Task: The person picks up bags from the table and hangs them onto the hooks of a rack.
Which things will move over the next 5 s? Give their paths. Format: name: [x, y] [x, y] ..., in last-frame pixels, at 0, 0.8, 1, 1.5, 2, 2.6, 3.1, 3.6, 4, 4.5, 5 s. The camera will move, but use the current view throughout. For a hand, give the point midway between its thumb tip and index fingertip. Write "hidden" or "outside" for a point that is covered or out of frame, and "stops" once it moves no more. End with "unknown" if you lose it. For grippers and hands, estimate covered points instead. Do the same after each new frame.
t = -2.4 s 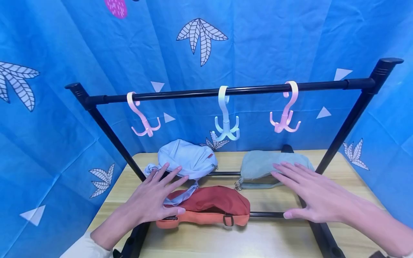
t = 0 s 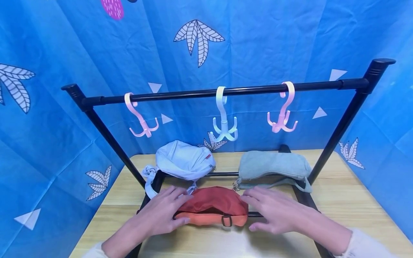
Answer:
red waist bag with orange strap: [206, 204] [206, 204] [206, 204] [206, 202] [206, 202] [206, 201] [207, 201] [207, 202] [207, 201] [210, 200] [213, 199]
left hand: [189, 210] [192, 218] [193, 219] [194, 219] [194, 221] [195, 224] [195, 226] [195, 224] [197, 222] stops
right hand: [241, 213] [232, 222] [230, 224] [225, 226] [222, 230] [220, 231] [221, 233] [222, 231] [225, 227] [232, 222] [237, 216]

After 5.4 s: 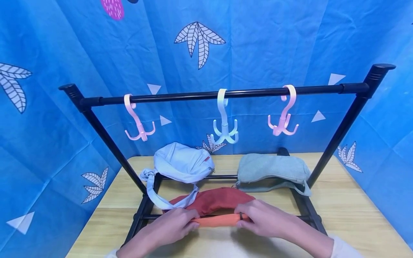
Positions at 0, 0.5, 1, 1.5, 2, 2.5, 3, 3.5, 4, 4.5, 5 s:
red waist bag with orange strap: [214, 204] [217, 205] [221, 206] [224, 206] [228, 205] [230, 204] [233, 202] [235, 201] [235, 197] [234, 192] [233, 186]
left hand: [197, 228] [197, 228] [200, 225] [203, 219] [206, 211] [209, 205] [210, 199] [210, 190] [210, 184] [206, 177] [204, 171]
right hand: [233, 224] [239, 222] [244, 220] [247, 213] [248, 205] [251, 199] [254, 195] [256, 188] [256, 183] [256, 178] [257, 171]

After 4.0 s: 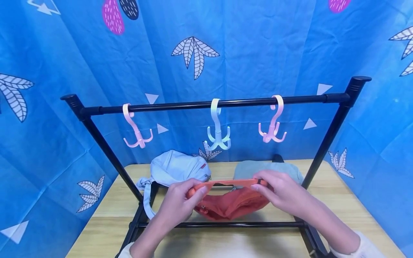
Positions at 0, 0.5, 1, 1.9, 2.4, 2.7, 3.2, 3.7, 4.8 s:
red waist bag with orange strap: [229, 203] [228, 197] [227, 192] [226, 185] [224, 181] [224, 180] [224, 177] [222, 174] [219, 165]
left hand: [205, 190] [201, 183] [199, 178] [197, 166] [195, 161] [195, 157] [194, 151] [193, 146] [192, 138]
right hand: [250, 189] [249, 184] [251, 177] [251, 167] [250, 159] [249, 154] [248, 149] [247, 143] [243, 136]

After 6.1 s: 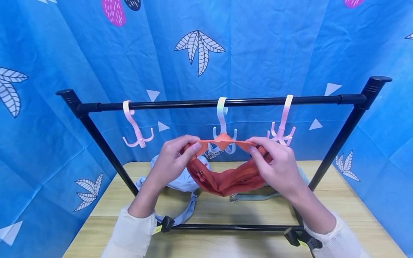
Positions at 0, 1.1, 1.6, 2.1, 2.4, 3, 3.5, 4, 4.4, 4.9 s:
red waist bag with orange strap: [226, 178] [230, 190] [230, 196] [232, 199] [232, 199] [234, 201] [232, 201] [231, 200] [229, 199] [228, 199]
left hand: [198, 146] [202, 152] [203, 155] [206, 157] [205, 158] [206, 160] [203, 163] [200, 166] [197, 168] [195, 169]
right hand: [245, 147] [244, 152] [242, 153] [240, 156] [240, 159] [240, 164] [241, 163] [246, 157] [246, 160] [250, 166]

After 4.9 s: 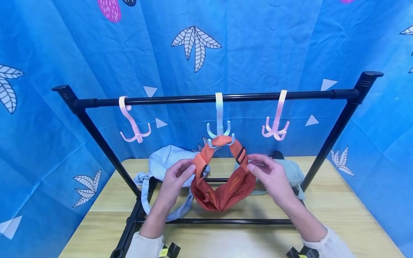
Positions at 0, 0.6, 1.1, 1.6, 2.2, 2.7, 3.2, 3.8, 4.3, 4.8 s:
left hand: [192, 165] [189, 165] [186, 170] [188, 179] [206, 190] [219, 196] [235, 200] [253, 203] [264, 204] [267, 201]
right hand: [245, 161] [250, 166] [255, 169] [258, 174] [263, 180] [263, 187] [266, 192] [267, 197] [269, 200] [270, 201]

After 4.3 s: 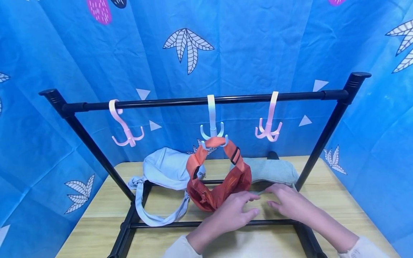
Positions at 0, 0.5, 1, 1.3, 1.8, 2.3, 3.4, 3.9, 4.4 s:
right hand: [264, 200] [265, 201] [268, 202] [268, 203] [274, 201] [277, 204] [275, 208] [273, 206] [273, 199]

